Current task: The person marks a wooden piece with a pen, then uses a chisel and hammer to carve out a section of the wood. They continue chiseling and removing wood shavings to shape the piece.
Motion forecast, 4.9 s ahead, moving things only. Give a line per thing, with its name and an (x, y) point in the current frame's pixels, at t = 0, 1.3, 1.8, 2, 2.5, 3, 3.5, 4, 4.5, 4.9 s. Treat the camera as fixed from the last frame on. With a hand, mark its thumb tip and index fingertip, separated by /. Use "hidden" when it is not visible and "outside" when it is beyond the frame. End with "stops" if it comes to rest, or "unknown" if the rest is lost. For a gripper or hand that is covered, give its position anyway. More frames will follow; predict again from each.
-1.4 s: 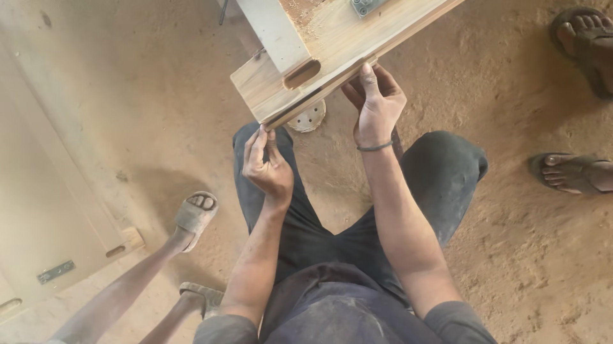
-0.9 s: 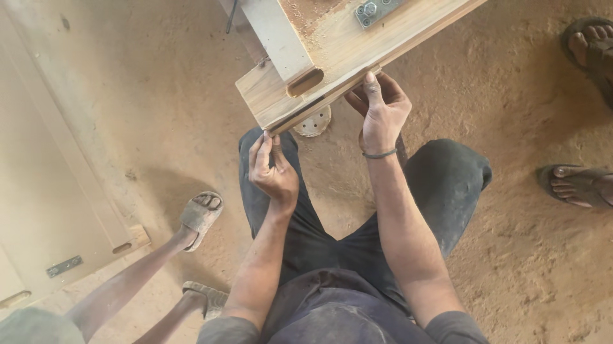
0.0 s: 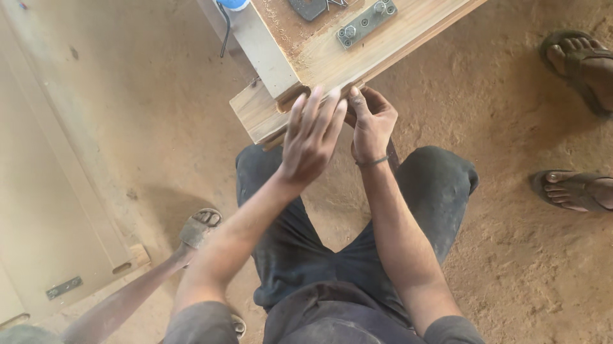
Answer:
blue pen: hidden hidden hidden hidden (426, 105) (386, 112) (382, 113) (399, 111) (389, 109) (386, 108)
left hand: (333, 121)/(338, 101) (334, 95)/(328, 92) (333, 95)/(331, 93) (335, 95)/(332, 91) (333, 95)/(329, 92) (332, 101)/(329, 97) stops
right hand: (355, 89)/(352, 87) (358, 98)/(360, 90) (541, 284)/(586, 289) (535, 264)/(565, 266) (421, 98)/(425, 98) (378, 108)/(372, 104) (375, 106)/(369, 105) (384, 99)/(377, 95) (378, 100)/(372, 94) (376, 98)/(370, 94)

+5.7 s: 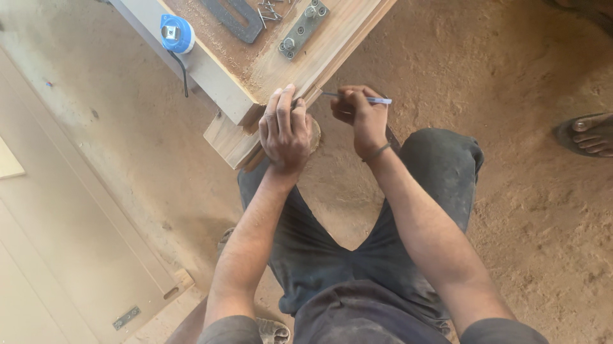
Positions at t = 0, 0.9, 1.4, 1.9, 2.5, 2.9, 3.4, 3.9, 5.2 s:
thin wooden strip: (283, 131) (214, 76) (220, 73) stops
blue pen: (357, 97) (423, 59) hidden hidden hidden hidden hidden hidden hidden
flat slotted steel chisel blade: (231, 13) (231, 13) (231, 13) (231, 13) outside (313, 114) (368, 95) (400, 82) (396, 90)
hammer with wooden handle: (393, 140) (393, 140) (393, 140) (393, 140) (393, 140) (393, 140) (393, 140) (393, 140) (374, 142)
left hand: (300, 103)/(298, 103) (245, 58)/(218, 33) (293, 103)/(277, 88) (297, 94)/(279, 80) (295, 90)/(278, 81) (290, 140)/(272, 118) (349, 119)/(347, 118) (368, 83)/(386, 71) (371, 76)/(361, 76)
right hand: (353, 95)/(343, 94) (417, 60)/(409, 59) unknown

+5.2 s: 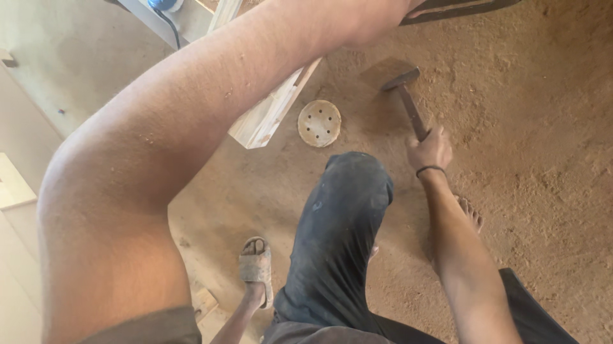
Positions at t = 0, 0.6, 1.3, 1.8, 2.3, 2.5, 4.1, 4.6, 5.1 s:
flat slotted steel chisel blade: (455, 8) (433, 31) (415, 52) (412, 48) (415, 51) (425, 33) hidden hidden (437, 45)
hammer with wooden handle: (413, 112) (508, 91) (495, 188) (561, 195) outside (484, 178) (520, 209) (521, 207) (523, 185)
right hand: (411, 137)/(430, 127) (467, 123)/(482, 118) (483, 194)/(443, 181) (492, 198)/(455, 184) (525, 214)/(494, 204) (460, 190)/(432, 195) (521, 210)/(487, 210) (512, 207)/(481, 203) (477, 198)/(462, 183)

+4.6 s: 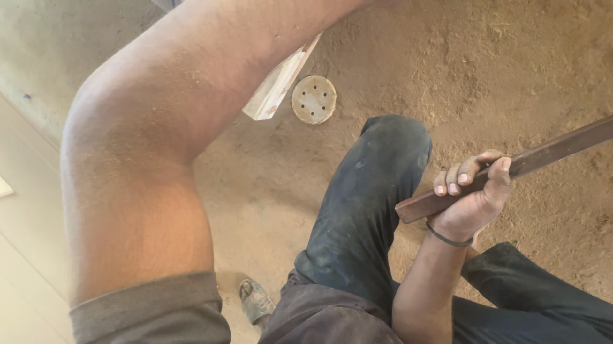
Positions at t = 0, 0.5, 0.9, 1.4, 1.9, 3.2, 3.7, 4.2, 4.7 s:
flat slotted steel chisel blade: hidden (445, 7) (428, 25) (423, 35) (423, 40) outside outside (426, 19) (422, 26)
hammer with wooden handle: (536, 158) (526, 135) (564, 143) (610, 222) (543, 191) (572, 200) (570, 198) (561, 180) (512, 161)
right hand: (513, 166)/(483, 166) (482, 159)/(465, 147) (498, 161)/(481, 156) (549, 204)/(518, 194) (499, 194)/(469, 198) (537, 201)/(513, 202) (530, 193)/(508, 197) (498, 187)/(485, 192) (475, 176)/(455, 181)

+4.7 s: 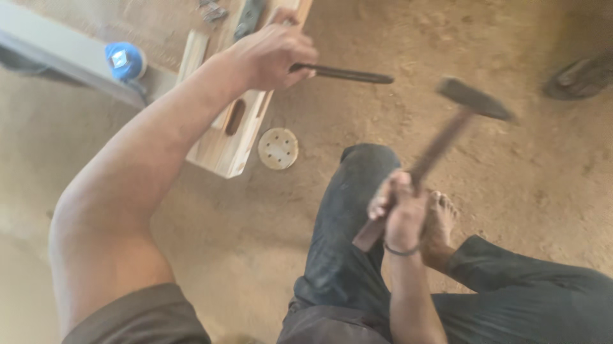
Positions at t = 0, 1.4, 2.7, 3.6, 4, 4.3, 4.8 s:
flat slotted steel chisel blade: (340, 74) (337, 81) (333, 84) (365, 67) (340, 86) stops
hammer with wooden handle: (433, 156) (418, 165) (408, 169) (452, 190) (429, 154) (459, 164) (396, 173)
left hand: (308, 76)/(299, 70) (304, 80)/(296, 74) (304, 80)/(299, 77) (313, 76)/(309, 77) (302, 75)/(291, 71) (301, 79)/(288, 71) (297, 83)/(288, 75)
right hand: (411, 173)/(399, 181) (422, 182)/(407, 197) (397, 182)/(391, 196) (434, 186)/(423, 198) (403, 185)/(397, 192) (415, 185)/(404, 194) (418, 198)/(401, 207)

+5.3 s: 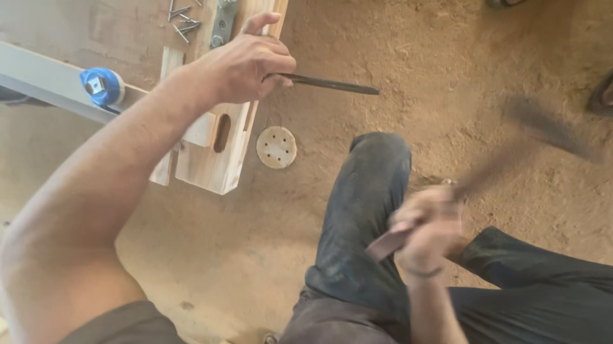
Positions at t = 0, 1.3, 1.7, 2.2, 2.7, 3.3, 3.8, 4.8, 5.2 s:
flat slotted steel chisel blade: (326, 83) (333, 36) (371, 183) (311, 13) (346, 37) (348, 40) (347, 50) (341, 74) (352, 76)
hammer with wooden handle: (479, 179) (463, 141) (443, 140) (436, 143) (442, 149) (455, 152) (463, 166) (477, 187) (373, 263)
left hand: (285, 86)/(276, 80) (321, 60)/(317, 49) (378, 211)/(386, 200) (309, 38)/(299, 41) (329, 54)/(324, 36) (325, 57)/(317, 45) (318, 68)/(316, 58) (311, 81)/(313, 73) (327, 86)/(323, 72)
right hand: (462, 202)/(430, 205) (433, 160)/(431, 165) (390, 174)/(407, 162) (398, 168)/(411, 162) (406, 171)/(416, 168) (417, 172)/(426, 169) (423, 176)/(433, 176) (431, 221)/(420, 207) (338, 276)/(341, 259)

